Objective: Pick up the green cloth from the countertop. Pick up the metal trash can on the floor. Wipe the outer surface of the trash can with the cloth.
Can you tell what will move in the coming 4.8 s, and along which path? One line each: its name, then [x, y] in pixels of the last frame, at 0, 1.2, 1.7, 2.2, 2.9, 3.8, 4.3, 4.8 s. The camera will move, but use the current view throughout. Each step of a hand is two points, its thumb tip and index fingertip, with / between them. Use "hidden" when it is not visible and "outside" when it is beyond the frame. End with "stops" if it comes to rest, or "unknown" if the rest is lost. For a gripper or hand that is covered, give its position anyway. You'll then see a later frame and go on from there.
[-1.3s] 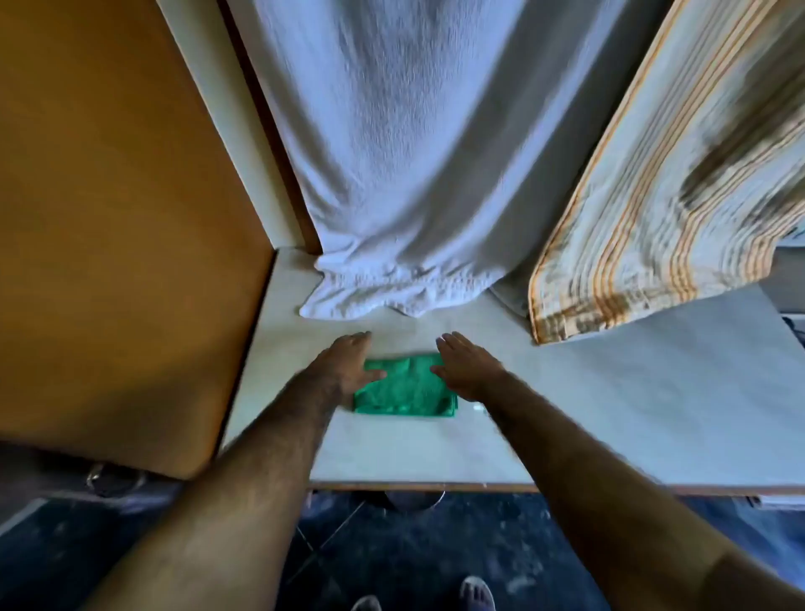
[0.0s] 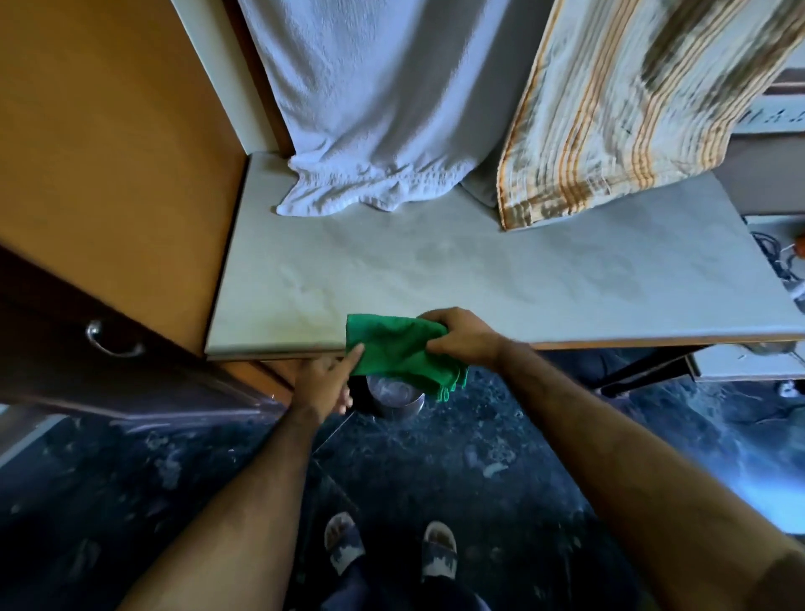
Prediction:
folded green cloth: [402, 352] [345, 411] [378, 384] [381, 391] [375, 402] [404, 391] [367, 404] [372, 414]
perforated metal trash can: [395, 397] [394, 389] [394, 400] [395, 401] [394, 411] [396, 420] [389, 421] [398, 417]
left hand: [363, 348]/[346, 381] [338, 390]/[354, 399] [381, 377]/[375, 366] [378, 370]/[386, 373] [375, 380]/[381, 380] [414, 377]/[419, 374] [381, 389]/[378, 393] [373, 398]/[370, 388]
right hand: [434, 349]/[412, 334] [370, 403]/[374, 395] [391, 407]/[384, 405] [398, 417]/[392, 407] [395, 409]/[393, 398] [404, 417]/[404, 413] [411, 406]/[411, 407] [397, 412]/[401, 407]

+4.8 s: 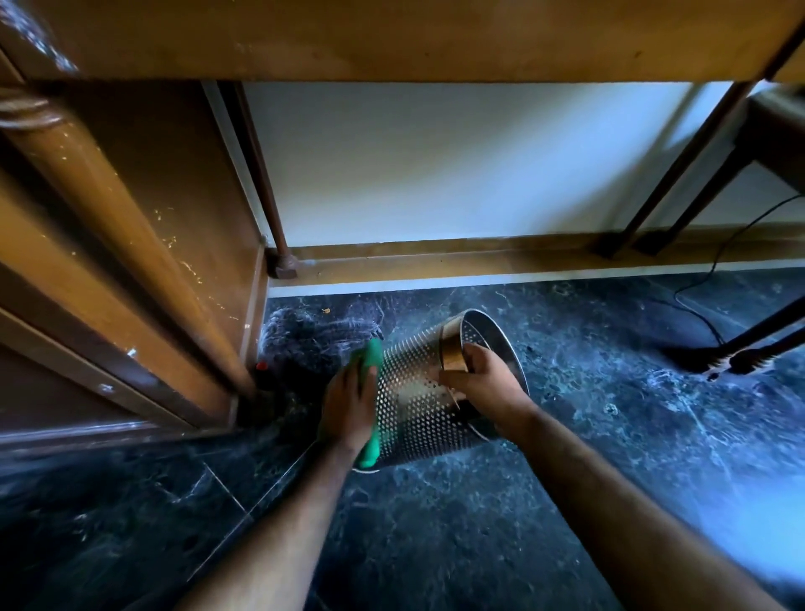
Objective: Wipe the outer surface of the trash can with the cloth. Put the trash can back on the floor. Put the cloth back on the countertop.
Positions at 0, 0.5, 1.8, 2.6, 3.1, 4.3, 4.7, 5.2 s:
folded green cloth: [370, 402] [421, 337] [414, 325] [393, 337] [351, 358] outside hidden hidden
perforated metal trash can: [430, 393] [419, 404] [429, 381] [429, 384] [439, 359] [482, 253] stops
left hand: [370, 368]/[363, 352] [445, 299]/[445, 295] [427, 283]/[427, 287] [406, 293]/[407, 303] [317, 318]/[335, 334] outside unknown
right hand: [430, 378]/[437, 368] [435, 406]/[436, 396] [431, 399]/[426, 380] [424, 401]/[414, 380] [420, 388]/[411, 377] [527, 89]/outside unknown

